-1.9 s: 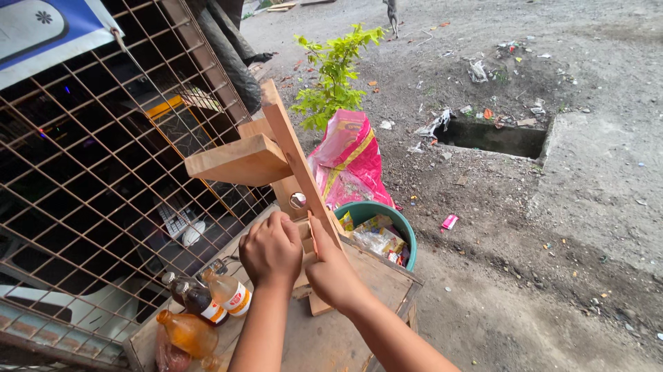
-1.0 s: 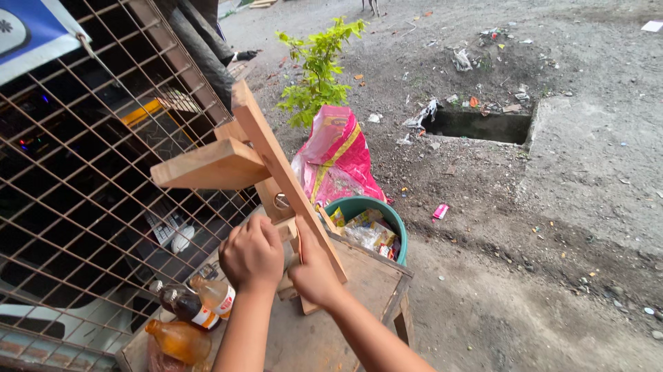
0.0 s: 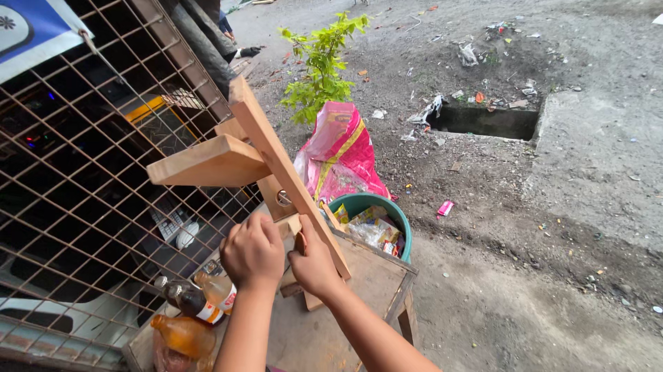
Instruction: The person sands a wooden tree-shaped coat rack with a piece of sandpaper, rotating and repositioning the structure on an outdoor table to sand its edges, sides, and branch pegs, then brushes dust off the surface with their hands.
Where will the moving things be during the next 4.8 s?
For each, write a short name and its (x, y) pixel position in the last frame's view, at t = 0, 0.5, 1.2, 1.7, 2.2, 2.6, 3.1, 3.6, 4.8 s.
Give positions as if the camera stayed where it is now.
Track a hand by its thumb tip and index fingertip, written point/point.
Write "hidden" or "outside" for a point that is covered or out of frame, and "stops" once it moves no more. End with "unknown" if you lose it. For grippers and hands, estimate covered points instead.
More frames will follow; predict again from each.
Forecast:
wooden tree-shaped rack: (278, 186) (280, 184) (281, 184) (282, 192) (279, 203) (292, 177) (293, 181) (286, 202) (281, 203)
orange sandpaper piece: (299, 243) (296, 247) (299, 250) (346, 232) (266, 155) (262, 155) (248, 153) (280, 137) (276, 143)
left hand: (263, 217)/(265, 223) (265, 218)/(266, 226) (265, 216)/(266, 223) (267, 218)/(268, 224) (236, 179)/(194, 158) (223, 160)/(205, 139) (226, 166)/(205, 140) (247, 147)/(228, 133) (251, 139)/(231, 126)
right hand: (300, 261)/(307, 218) (302, 254)/(302, 213) (306, 269)/(296, 215) (345, 240)/(337, 206) (275, 179)/(264, 130) (252, 170)/(241, 121) (259, 184)/(246, 128) (278, 165)/(263, 166) (280, 153)/(264, 150)

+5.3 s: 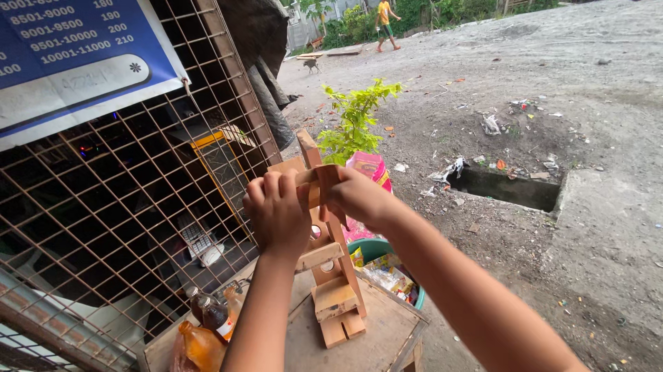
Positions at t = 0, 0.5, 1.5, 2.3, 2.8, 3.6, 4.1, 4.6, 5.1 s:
wooden tree-shaped rack: (324, 236) (327, 238) (347, 231) (333, 234) (322, 231) (297, 221) (301, 220) stops
orange sandpaper piece: (329, 186) (328, 187) (332, 188) (322, 174) (304, 166) (280, 195) (276, 199) (304, 239) (321, 259)
left hand: (306, 184)/(293, 173) (303, 181)/(292, 176) (239, 183)/(229, 162) (272, 233)/(251, 226) (277, 236)/(244, 223) (247, 219)/(248, 213) (246, 219)/(231, 207) (247, 226)/(224, 220) (247, 218)/(223, 213)
right hand: (318, 200)/(297, 192) (335, 200)/(327, 194) (313, 208)/(311, 173) (302, 218)/(308, 183) (290, 213)/(282, 186) (267, 232)/(262, 202) (277, 229)/(260, 211) (299, 263)/(282, 246) (308, 278)/(294, 258)

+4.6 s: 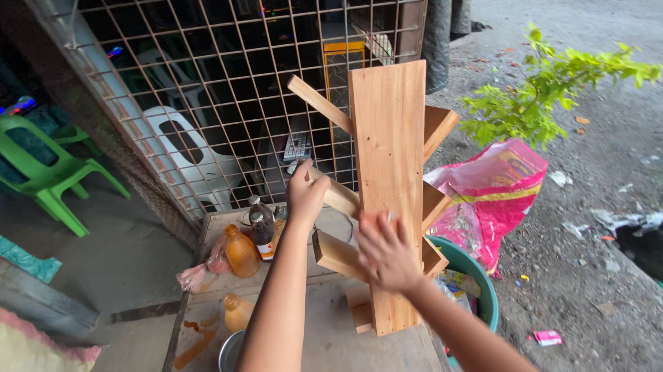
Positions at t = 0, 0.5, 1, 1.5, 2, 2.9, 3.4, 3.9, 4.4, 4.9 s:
wooden tree-shaped rack: (392, 205) (392, 202) (389, 200) (390, 202) (393, 205) (397, 209) (401, 213) (401, 218) (401, 212) (398, 211)
orange sandpaper piece: (379, 225) (385, 257) (384, 236) (377, 147) (376, 79) (392, 153) (393, 67) (398, 109) (388, 189) (395, 149)
left hand: (326, 175)/(309, 154) (330, 166)/(311, 145) (329, 167)/(313, 149) (328, 166)/(313, 149) (331, 172)/(315, 153) (340, 174)/(321, 152) (347, 180)/(322, 154) (345, 181)/(319, 157) (342, 175)/(320, 152) (339, 175)/(320, 153)
right hand: (359, 247)/(351, 218) (359, 266)/(358, 236) (356, 244)/(358, 216) (350, 186)/(353, 155) (344, 136)/(353, 95) (364, 176)/(360, 145) (361, 132)/(368, 84) (366, 160)/(368, 115) (371, 221)/(360, 190) (377, 207)/(368, 177)

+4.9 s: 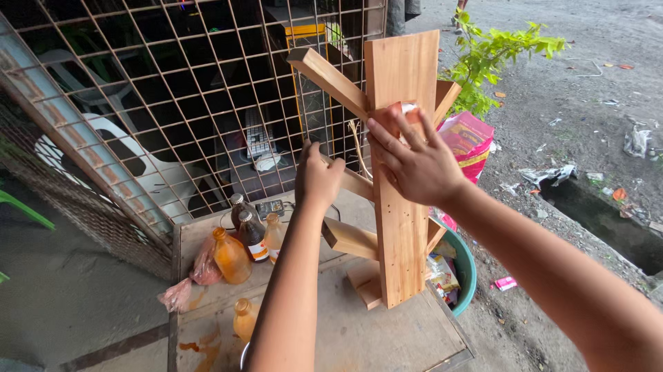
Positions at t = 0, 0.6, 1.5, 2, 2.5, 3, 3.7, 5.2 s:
wooden tree-shaped rack: (402, 181) (405, 177) (400, 176) (390, 169) (383, 170) (385, 172) (382, 167) (373, 172)
orange sandpaper piece: (395, 120) (395, 176) (393, 189) (396, 180) (400, 129) (397, 67) (390, 181) (406, 162)
left hand: (340, 154)/(313, 135) (341, 154)/(318, 135) (335, 152)/(315, 134) (327, 149)/(309, 130) (321, 155)/(305, 139) (321, 154)/(304, 137) (320, 153)/(304, 136) (326, 219)/(311, 224)
right hand: (383, 180)/(372, 152) (375, 204)/(367, 182) (358, 205)/(364, 168) (366, 199)/(368, 164) (373, 159)/(383, 123) (366, 114)/(381, 74) (366, 204)/(365, 171) (388, 170)/(410, 144)

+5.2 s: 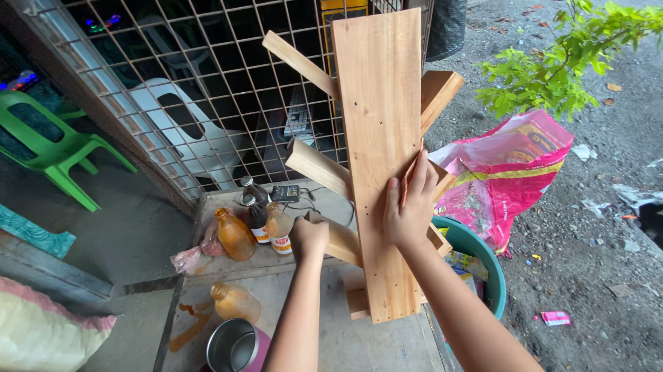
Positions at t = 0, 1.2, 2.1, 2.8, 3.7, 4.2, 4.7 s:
wooden tree-shaped rack: (385, 176) (371, 154) (374, 151) (370, 151) (368, 149) stops
orange sandpaper piece: (413, 174) (389, 131) (381, 217) (387, 207) (391, 152) (390, 143) (388, 120)
left hand: (323, 219)/(310, 220) (314, 173)/(313, 172) (325, 181)/(317, 154) (347, 172)/(323, 152) (348, 176)/(334, 157) (356, 174)/(343, 150) (357, 174)/(344, 151)
right hand: (391, 180)/(422, 153) (356, 166)/(372, 138) (351, 229)/(360, 201) (359, 221)/(373, 192) (367, 176)/(387, 146) (369, 164)/(388, 128) (371, 156)/(393, 122)

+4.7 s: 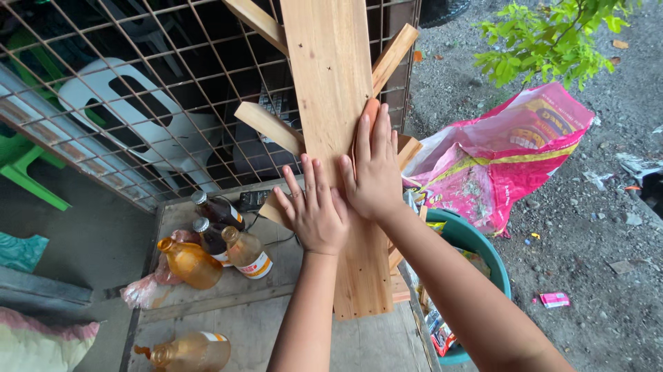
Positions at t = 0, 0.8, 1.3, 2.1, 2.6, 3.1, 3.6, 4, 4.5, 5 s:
orange sandpaper piece: (370, 119) (377, 196) (361, 136) (357, 128) (358, 149) (356, 176) (357, 189) (355, 175) (355, 179) (362, 199)
left hand: (333, 189)/(314, 160) (368, 183)/(352, 156) (338, 170)/(313, 141) (332, 183)/(312, 153) stops
right hand: (349, 167)/(376, 121) (387, 218)/(405, 176) (334, 179)/(367, 132) (348, 175)/(368, 133) (347, 185)/(367, 146) (345, 195)/(356, 154) (347, 207)/(357, 163) (347, 196)/(362, 154) (349, 199)/(358, 158) (348, 220)/(359, 179)

